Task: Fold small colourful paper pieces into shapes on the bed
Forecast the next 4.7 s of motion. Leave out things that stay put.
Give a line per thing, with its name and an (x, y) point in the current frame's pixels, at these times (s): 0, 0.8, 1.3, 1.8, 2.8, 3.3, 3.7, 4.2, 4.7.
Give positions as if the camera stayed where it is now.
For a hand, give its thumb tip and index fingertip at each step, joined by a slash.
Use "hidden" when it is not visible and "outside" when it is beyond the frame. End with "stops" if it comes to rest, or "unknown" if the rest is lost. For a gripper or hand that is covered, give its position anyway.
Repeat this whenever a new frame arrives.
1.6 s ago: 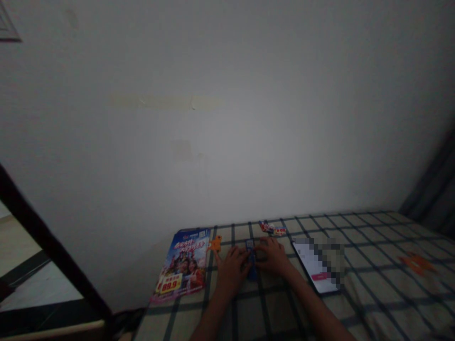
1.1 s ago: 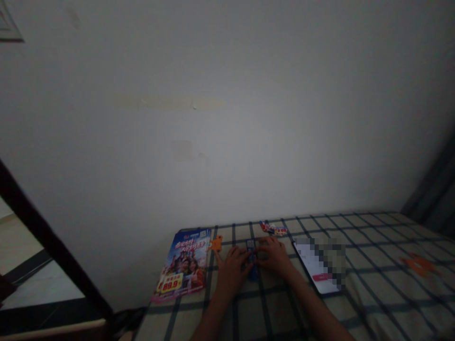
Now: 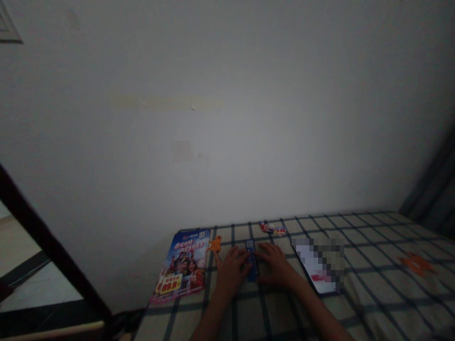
right hand: (260, 285)/(253, 254) (257, 257)/(256, 254) (259, 272)/(256, 258) (261, 285)/(257, 263) (257, 255)/(256, 255) (256, 241)/(255, 241) (256, 240)/(256, 239) (256, 244)/(256, 244) (257, 257)/(256, 257)

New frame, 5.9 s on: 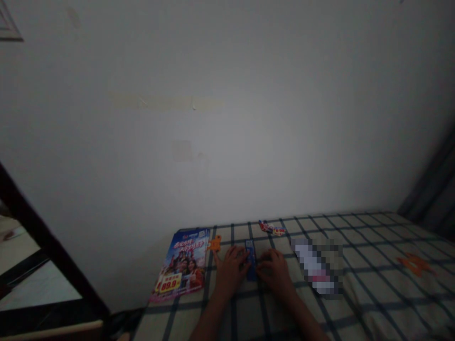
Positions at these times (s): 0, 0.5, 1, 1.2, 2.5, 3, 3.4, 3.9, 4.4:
right hand: (259, 272)/(257, 270) (257, 258)/(255, 259) (255, 248)/(254, 247) (255, 244)/(255, 244) (255, 245)/(254, 245) (257, 255)/(256, 257) (258, 268)/(257, 270) (259, 279)/(258, 278) (260, 258)/(257, 257)

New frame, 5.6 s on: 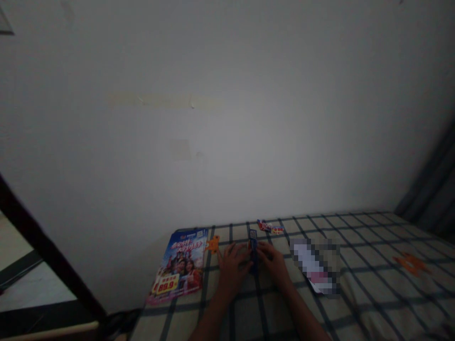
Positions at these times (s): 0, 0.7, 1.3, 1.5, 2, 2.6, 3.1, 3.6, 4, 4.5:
left hand: (250, 263)/(252, 251) (251, 262)/(250, 250) (251, 263)/(249, 251) (250, 264)/(248, 250) (246, 262)/(247, 247) (241, 260)/(245, 247) (241, 253)/(244, 250) (242, 254)/(244, 251) stops

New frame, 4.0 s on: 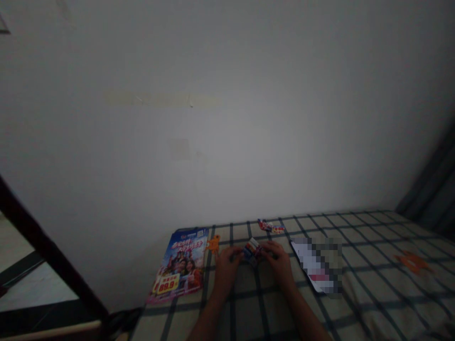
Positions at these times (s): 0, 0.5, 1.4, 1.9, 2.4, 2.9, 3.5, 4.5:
blue patterned folded paper: (252, 252) (252, 252) (249, 257) (248, 267) (248, 267) (249, 261) stops
left hand: (241, 255)/(242, 251) (241, 252)/(241, 252) (242, 254)/(242, 255) (243, 253)/(244, 253) (243, 253)/(242, 252) (243, 253)/(241, 245) (248, 263)/(247, 255) (253, 268)/(249, 259)
right hand: (263, 251)/(261, 247) (263, 251)/(261, 250) (260, 252)/(260, 253) (255, 258)/(256, 259) (255, 258)/(254, 259) (258, 253)/(258, 255) (260, 259)/(256, 258) (259, 264)/(256, 260)

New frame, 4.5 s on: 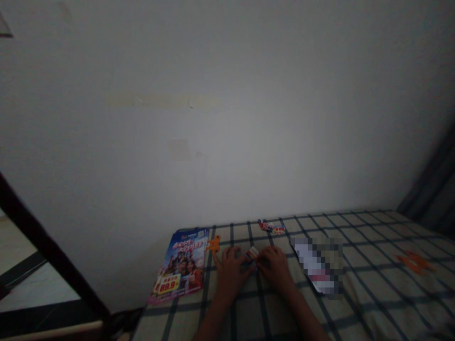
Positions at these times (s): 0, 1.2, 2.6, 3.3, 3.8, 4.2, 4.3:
left hand: (253, 269)/(250, 259) (253, 270)/(250, 254) (250, 263)/(251, 250) (252, 261)/(249, 252) (252, 263)/(250, 248) (246, 261)/(245, 260) (245, 262)/(245, 262)
right hand: (260, 264)/(257, 261) (267, 258)/(263, 257) (261, 260)/(255, 248) (265, 259)/(260, 250) (264, 259)/(258, 251) (266, 259)/(262, 256) (266, 258)/(263, 256)

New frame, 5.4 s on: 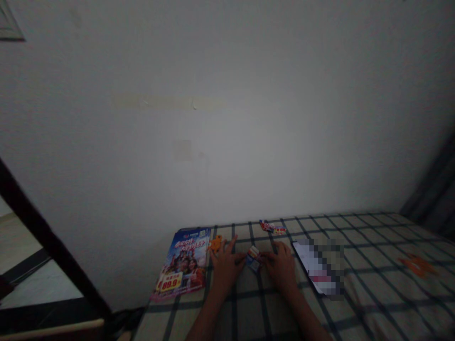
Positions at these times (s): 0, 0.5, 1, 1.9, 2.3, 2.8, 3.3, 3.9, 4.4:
left hand: (245, 261)/(247, 256) (248, 259)/(251, 247) (246, 260)/(251, 246) (253, 272)/(254, 261) (248, 261)/(247, 263) (247, 259)/(250, 249) (249, 259)/(252, 255) stops

